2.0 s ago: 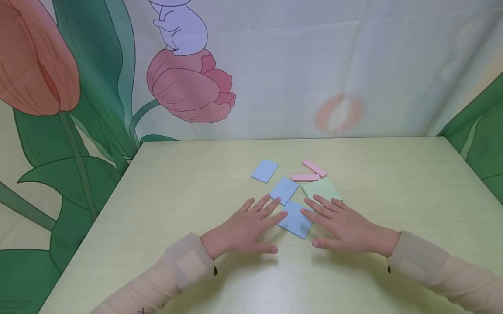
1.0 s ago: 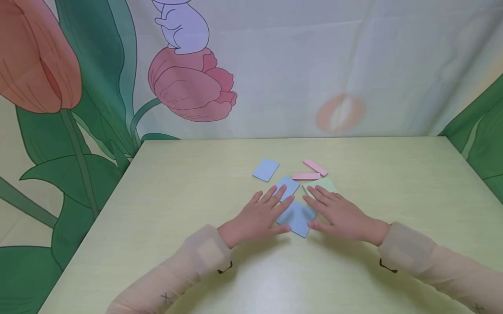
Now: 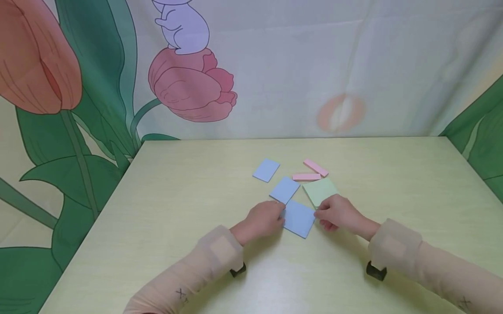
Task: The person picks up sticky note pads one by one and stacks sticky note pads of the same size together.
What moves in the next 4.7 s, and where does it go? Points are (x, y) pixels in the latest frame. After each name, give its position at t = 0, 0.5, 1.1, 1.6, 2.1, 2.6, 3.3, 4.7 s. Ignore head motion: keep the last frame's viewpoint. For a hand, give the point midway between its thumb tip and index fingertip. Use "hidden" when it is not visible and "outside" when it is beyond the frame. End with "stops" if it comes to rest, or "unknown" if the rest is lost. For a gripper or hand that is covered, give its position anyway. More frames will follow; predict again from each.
large square blue sticky note pad: (298, 219) (298, 219) (298, 221) (295, 225) (293, 229) (291, 232) (289, 236) (289, 236)
left hand: (273, 211) (272, 211) (271, 213) (268, 217) (266, 221) (264, 223) (261, 225) (258, 227)
right hand: (303, 210) (302, 215) (302, 215) (299, 217) (297, 220) (296, 221) (294, 225) (293, 219)

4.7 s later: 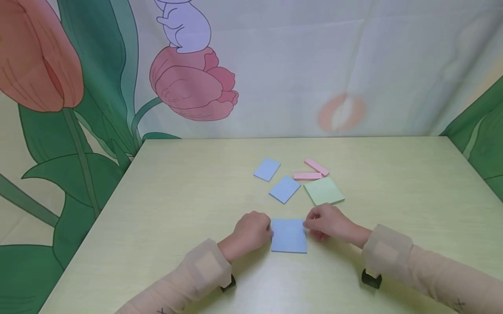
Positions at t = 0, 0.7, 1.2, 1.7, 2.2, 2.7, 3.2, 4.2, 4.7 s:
left hand: (259, 225) (267, 218) (283, 205) (288, 196) (293, 191) (292, 191) (294, 194) (297, 197) (297, 198)
right hand: (294, 218) (299, 200) (309, 190) (313, 181) (316, 175) (322, 174) (321, 178) (321, 182) (322, 185)

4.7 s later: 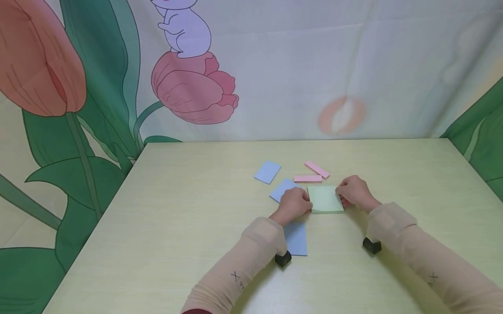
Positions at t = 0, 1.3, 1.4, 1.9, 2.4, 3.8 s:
left hand: (298, 200) (297, 202) (297, 201) (292, 198) (274, 201) (264, 217)
right hand: (323, 188) (323, 191) (323, 191) (319, 185) (310, 186) (302, 191)

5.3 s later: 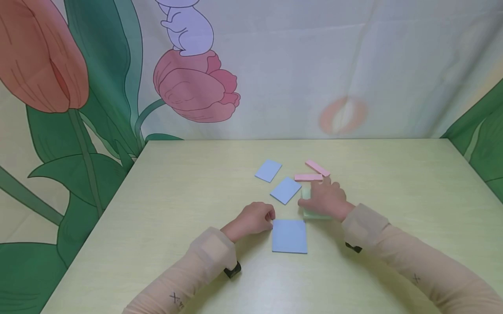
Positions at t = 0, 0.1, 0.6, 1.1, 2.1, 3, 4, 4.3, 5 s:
square green sticky note pad: (318, 202) (318, 204) (310, 213) (304, 221) (297, 229) (294, 232) (294, 232) (292, 234) (290, 235)
right hand: (295, 190) (294, 192) (289, 201) (282, 208) (278, 215) (276, 214) (298, 218) (298, 220) (297, 224)

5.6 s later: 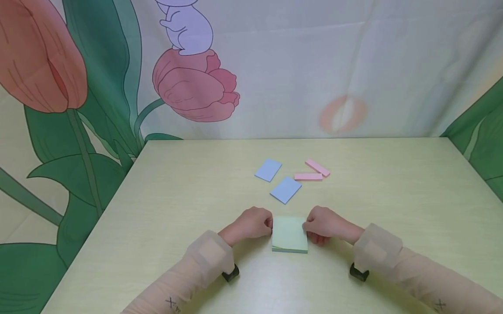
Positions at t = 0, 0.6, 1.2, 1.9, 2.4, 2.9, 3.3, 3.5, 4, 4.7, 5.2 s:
left hand: (261, 222) (276, 226) (279, 237) (280, 237) (280, 237) (278, 238) (277, 238) (279, 231) (275, 204) (262, 187) (262, 191)
right hand: (296, 224) (290, 207) (282, 209) (283, 211) (283, 211) (285, 208) (288, 203) (288, 202) (292, 196) (289, 193) (288, 189)

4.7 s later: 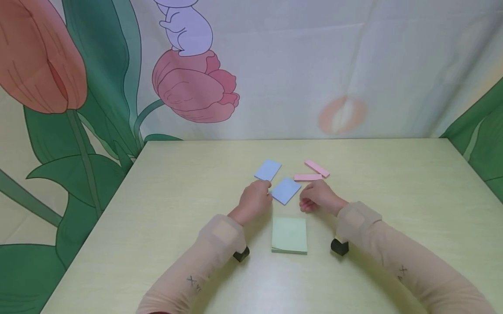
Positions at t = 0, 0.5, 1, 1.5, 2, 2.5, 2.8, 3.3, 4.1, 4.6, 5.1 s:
small rectangular blue sticky note pad: (286, 191) (286, 191) (288, 192) (291, 195) (293, 199) (296, 200) stops
left hand: (262, 188) (262, 192) (268, 192) (270, 195) (274, 199) (275, 202) (275, 202) (276, 202) (276, 203) (274, 203) (270, 196)

